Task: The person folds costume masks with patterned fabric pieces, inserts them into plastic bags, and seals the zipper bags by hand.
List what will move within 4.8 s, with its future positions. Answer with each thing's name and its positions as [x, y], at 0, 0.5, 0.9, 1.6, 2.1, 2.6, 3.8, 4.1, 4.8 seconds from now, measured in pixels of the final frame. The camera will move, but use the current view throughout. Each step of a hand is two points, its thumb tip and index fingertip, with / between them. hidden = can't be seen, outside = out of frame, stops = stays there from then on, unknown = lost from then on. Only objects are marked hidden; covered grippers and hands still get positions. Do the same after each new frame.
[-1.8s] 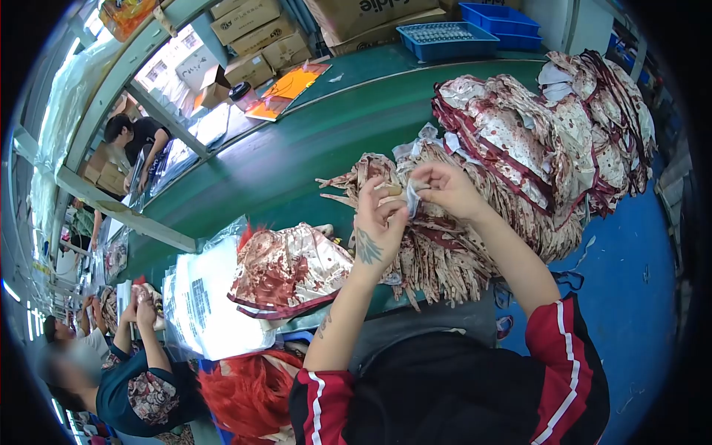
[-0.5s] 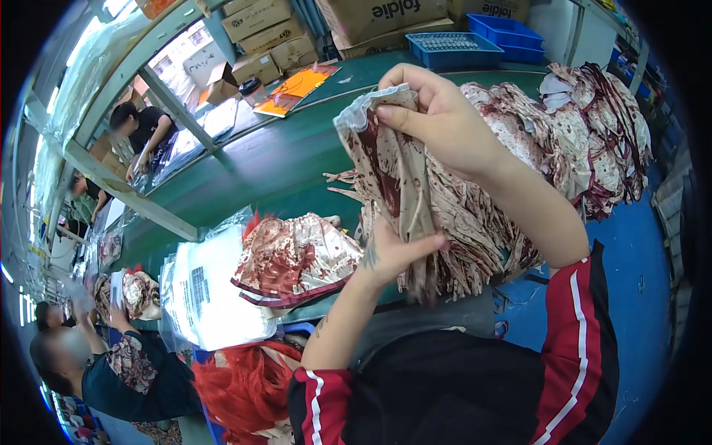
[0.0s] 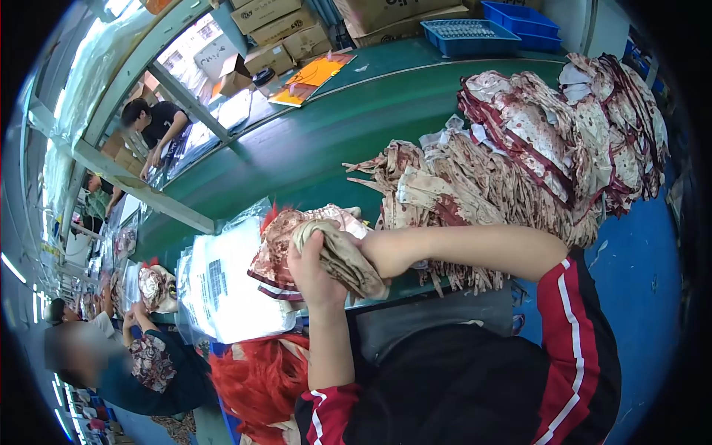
blood-patterned beige gloves: [339, 258] [303, 224] [298, 227] hidden hidden hidden hidden hidden hidden
blood-spattered white fabric with maroon trim: [284, 254] [332, 257] [333, 250] [306, 242] [335, 226] [355, 234] [325, 251] [326, 243] [321, 247]
left hand: [318, 235]/[314, 221] [313, 223]/[303, 222] [318, 229]/[308, 222] [290, 230]/[261, 205] [359, 245]/[322, 224] [373, 269]/[344, 238] [334, 250]/[308, 220] [332, 251]/[312, 219] [246, 275]/[238, 266]
right hand: [362, 269]/[348, 254] [334, 223]/[326, 203] [317, 221]/[316, 208] [323, 236]/[315, 207] [336, 222]/[333, 194] [347, 224]/[343, 195] [339, 245]/[344, 223] [339, 241]/[340, 215] [357, 308]/[358, 304]

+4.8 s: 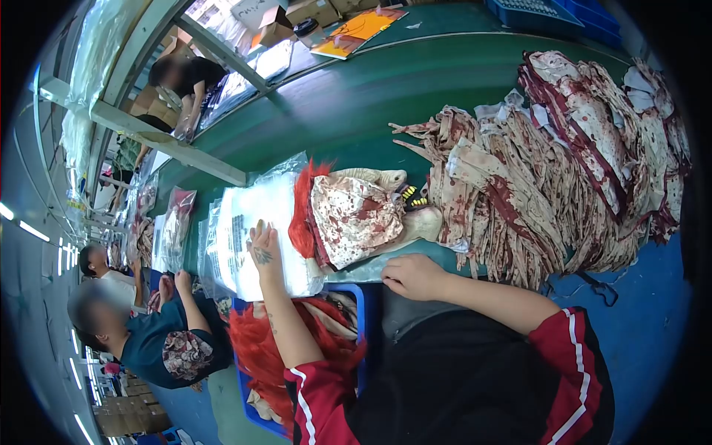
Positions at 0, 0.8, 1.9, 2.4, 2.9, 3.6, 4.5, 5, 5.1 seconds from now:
clear plastic zipper bag: [265, 239] [202, 230] [360, 205] [364, 211] [368, 211] [395, 208] [400, 226] [405, 234] [389, 234]
left hand: [275, 233]/[268, 222] [141, 231]/[145, 214] [437, 247]/[432, 233] [424, 241]/[424, 245] [430, 247]/[422, 254] [451, 245]/[440, 257] [416, 258]/[421, 275] [360, 293]/[377, 277] [319, 291]/[336, 267]
right hand: [388, 284]/[389, 280] [391, 283]/[393, 280] [433, 222]/[421, 210] [428, 239]/[430, 230] [430, 243]/[435, 247] [407, 261]/[398, 252] [338, 222]/[328, 205] [388, 256]/[372, 237] [389, 259]/[377, 240]

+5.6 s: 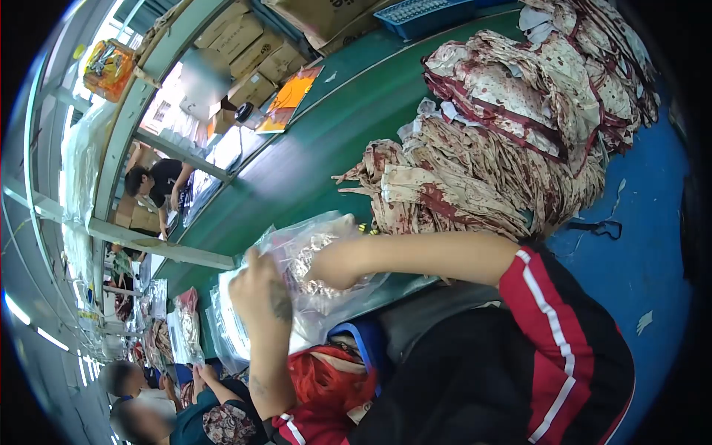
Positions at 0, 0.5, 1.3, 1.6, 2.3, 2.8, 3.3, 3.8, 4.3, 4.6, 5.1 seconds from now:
blood-spattered white fabric with maroon trim: [317, 267] [317, 267] [324, 272] [331, 280] [298, 221] [311, 278] [308, 263] [300, 268] [297, 279] [291, 279] [288, 271]
clown mask with red hair: [339, 236] [339, 236] [335, 263] [327, 268] [263, 212] [318, 268] [300, 252] [294, 259] [285, 267] [279, 262] [281, 259]
clear plastic zipper bag: [317, 267] [267, 282] [262, 288] [263, 289] [263, 289] [247, 259] [278, 236] [311, 258] [318, 265] [329, 262] [328, 254]
left hand: [264, 270]/[265, 269] [230, 278]/[232, 280] [223, 307]/[227, 298] [233, 306]/[230, 279] [231, 296]/[221, 265] [270, 255]/[254, 217] [302, 293]/[298, 288] [374, 302]/[368, 308] [389, 283]/[369, 280] [338, 228]/[325, 230] [356, 195]/[355, 191]
right hand: [335, 290]/[323, 282] [312, 318]/[293, 308] [310, 256]/[300, 225] [324, 278]/[313, 249] [301, 202]/[280, 190] [294, 254]/[287, 250] [276, 237]/[272, 231] [278, 249]/[283, 243] [303, 256]/[294, 247] [348, 284]/[334, 275] [332, 282]/[314, 272]

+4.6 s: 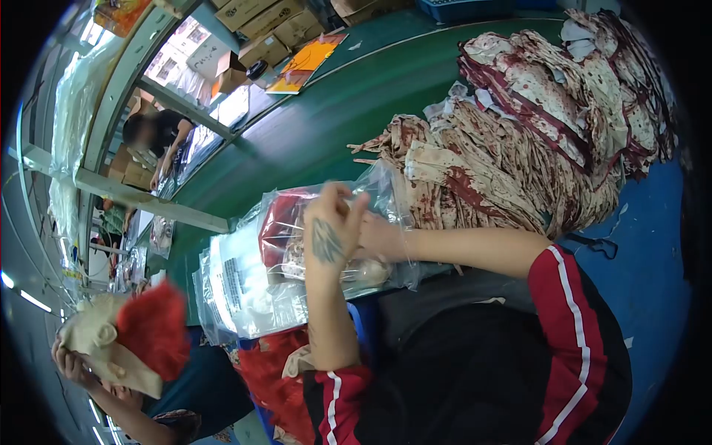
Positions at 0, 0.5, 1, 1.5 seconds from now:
left hand: [364, 200]/[348, 199] [377, 167]/[375, 164] [366, 157]/[370, 146] [357, 162]/[359, 158]
right hand: [357, 262]/[342, 250] [339, 257]/[321, 245] [331, 262]/[309, 246] [357, 258]/[343, 250]

